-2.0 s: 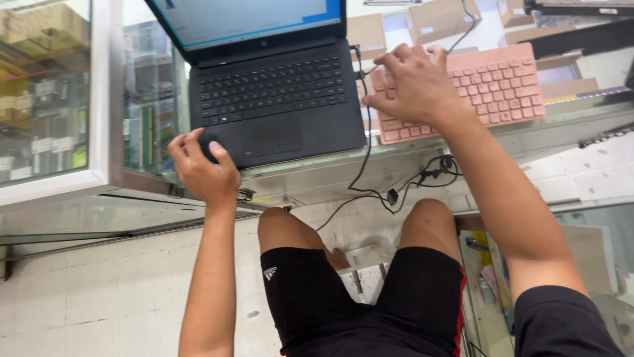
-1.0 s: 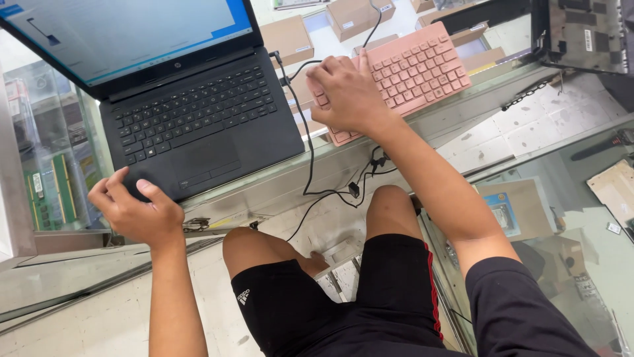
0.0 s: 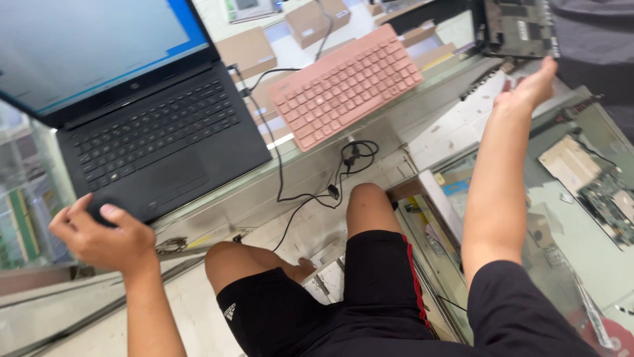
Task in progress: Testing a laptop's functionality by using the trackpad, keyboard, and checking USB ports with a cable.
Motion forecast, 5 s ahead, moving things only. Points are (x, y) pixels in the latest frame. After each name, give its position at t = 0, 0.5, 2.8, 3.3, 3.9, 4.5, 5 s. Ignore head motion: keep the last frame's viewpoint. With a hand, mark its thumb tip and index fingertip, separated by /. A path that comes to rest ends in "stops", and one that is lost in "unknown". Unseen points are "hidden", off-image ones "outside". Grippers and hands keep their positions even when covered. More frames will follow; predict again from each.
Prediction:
black laptop chassis cover: (517, 28) (520, 20) outside outside outside hidden hidden
short black USB cable: (318, 55) (318, 55) (318, 55) (318, 55) (318, 55) (318, 55) (327, 45)
left hand: (99, 209)/(92, 198) (99, 211)/(92, 200) (111, 193)/(95, 186) (114, 186)/(96, 180) (125, 196)/(102, 186) (123, 201)/(98, 192) (117, 203)/(96, 193)
right hand: (550, 60)/(542, 73) (532, 40)/(519, 43) outside unknown

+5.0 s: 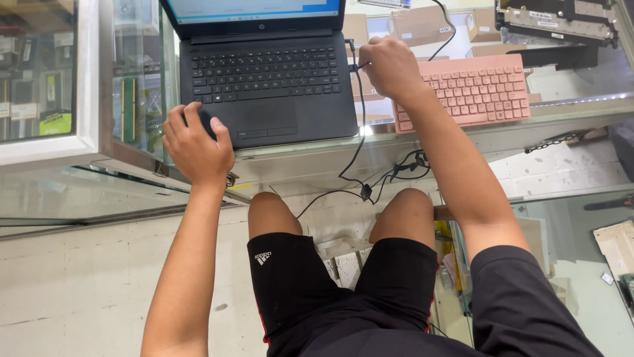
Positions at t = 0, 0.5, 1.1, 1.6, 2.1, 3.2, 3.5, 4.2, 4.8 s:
small silver USB drive: hidden hidden hidden hidden hidden (380, 177) (376, 154) (249, 116) (185, 93)
left hand: (213, 122)/(200, 107) (211, 121)/(196, 102) (210, 123)/(196, 103) (209, 122)/(194, 102) (218, 117)/(199, 100) (381, 181)/(376, 182) (375, 157)/(374, 155) (250, 119)/(246, 119) (183, 95)/(181, 96)
right hand: (366, 63)/(362, 67) (393, 62)/(372, 59) (351, 81)/(353, 79) (354, 84)/(357, 83) (384, 61)/(370, 50) (381, 74)/(367, 78) (368, 81)/(360, 80) (354, 85)/(356, 78) (361, 82)/(355, 66)

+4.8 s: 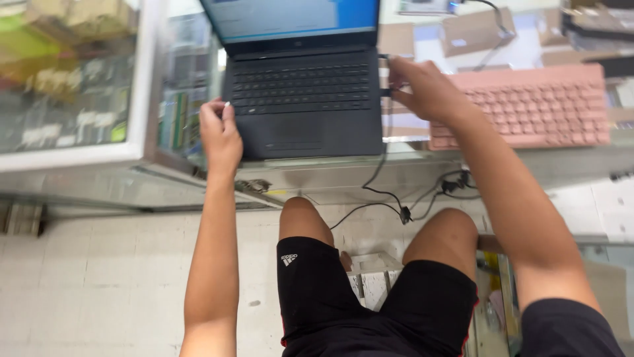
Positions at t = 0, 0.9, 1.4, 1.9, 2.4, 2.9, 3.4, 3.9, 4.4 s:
small silver USB drive: (227, 104) (220, 68) (220, 73) (221, 77) (220, 76) (222, 80) (221, 76) hidden hidden
left hand: (224, 106)/(223, 106) (227, 67)/(224, 66) (225, 71)/(223, 69) (226, 70)/(224, 68) (226, 72)/(223, 72) (223, 77)/(223, 76) (220, 76)/(221, 72) (216, 87)/(217, 70) (189, 97)/(203, 85)
right hand: (395, 95)/(389, 78) (392, 169)/(394, 164) (322, 141)/(324, 133) (324, 135)/(327, 130) (340, 126)/(344, 118) (340, 123)/(345, 117) (342, 123)/(345, 119) (342, 123)/(345, 120) (353, 111)/(351, 106)

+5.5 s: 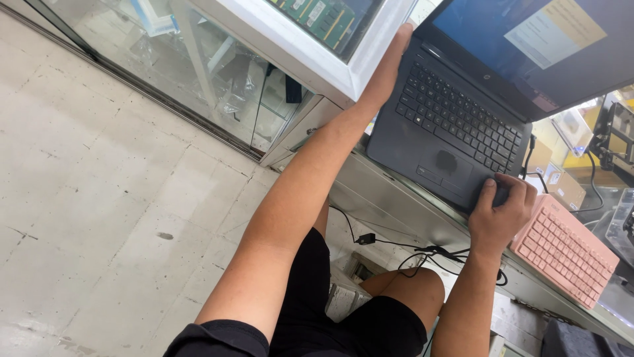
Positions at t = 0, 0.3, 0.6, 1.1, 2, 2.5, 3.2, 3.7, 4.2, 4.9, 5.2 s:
left hand: (409, 31)/(402, 40) (390, 46)/(398, 51) (375, 54)/(401, 32) (396, 46)/(400, 42) (392, 50)/(405, 47) (412, 59)/(416, 37) (411, 55)/(425, 34) (410, 47)/(418, 32) (411, 55)/(414, 40) (396, 47)/(409, 49) (399, 51)/(410, 46)
right hand: (494, 182)/(499, 178) (495, 181)/(501, 176) (493, 181)/(502, 175) (500, 184)/(505, 180) (498, 185)/(500, 185) (490, 184)/(494, 179) (489, 189)/(501, 182) (557, 288)/(575, 284) (536, 270)/(547, 268) (535, 265)/(541, 265) (534, 265)/(541, 264)

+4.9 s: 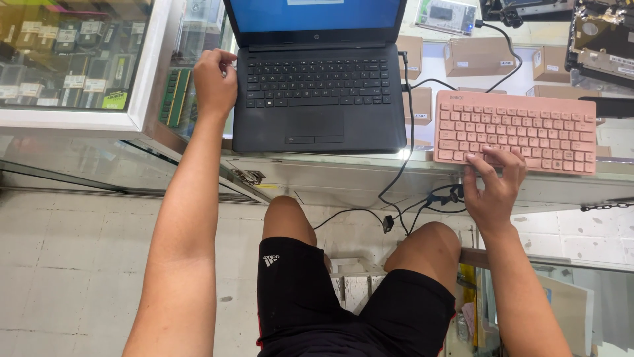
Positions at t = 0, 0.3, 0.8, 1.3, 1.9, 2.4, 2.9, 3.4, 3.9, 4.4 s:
small silver USB drive: (232, 64) (232, 64) (233, 62) (231, 64) (399, 152) (433, 139) (427, 39) (409, 40) hidden hidden
long black laptop power cord: (380, 195) (380, 195) (380, 195) (380, 195) (380, 195) (380, 195) (382, 168) (332, 117) (333, 127) (351, 127)
left hand: (225, 67)/(236, 61) (232, 67)/(237, 59) (231, 65)/(238, 61) (222, 64)/(228, 67) (392, 156)/(393, 147) (427, 165)/(419, 150) (406, 169)/(407, 163) (359, 120)/(357, 117) (361, 118)/(357, 114) (378, 124)/(377, 115)
right hand: (469, 162)/(469, 158) (470, 163)/(469, 158) (470, 162)/(471, 158) (471, 166)/(476, 157) (402, 177)/(405, 160) (438, 136)/(438, 130) (440, 67)/(425, 64) (421, 76)/(413, 71) (420, 75)/(413, 66) (413, 82)/(405, 63)

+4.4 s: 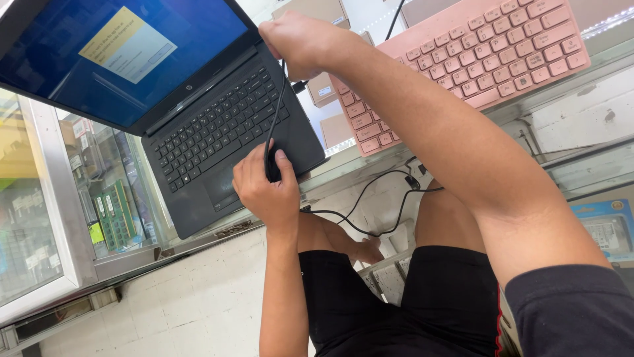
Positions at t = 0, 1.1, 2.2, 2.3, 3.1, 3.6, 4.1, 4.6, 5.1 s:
long black laptop power cord: (267, 159) (273, 159) (322, 207) stops
left hand: (275, 154)/(272, 144) (275, 156)/(272, 145) (185, 169)/(176, 148) (136, 155)/(128, 146) (126, 150)/(125, 128) (126, 155)/(107, 129) stops
right hand: (304, 71)/(281, 59) (300, 82)/(286, 59) (296, 72)/(288, 50) (296, 69)/(288, 49) (294, 66)/(287, 50) (284, 81)/(279, 62) (263, 157)/(255, 146) (266, 151)/(260, 138) (288, 116)/(274, 111)

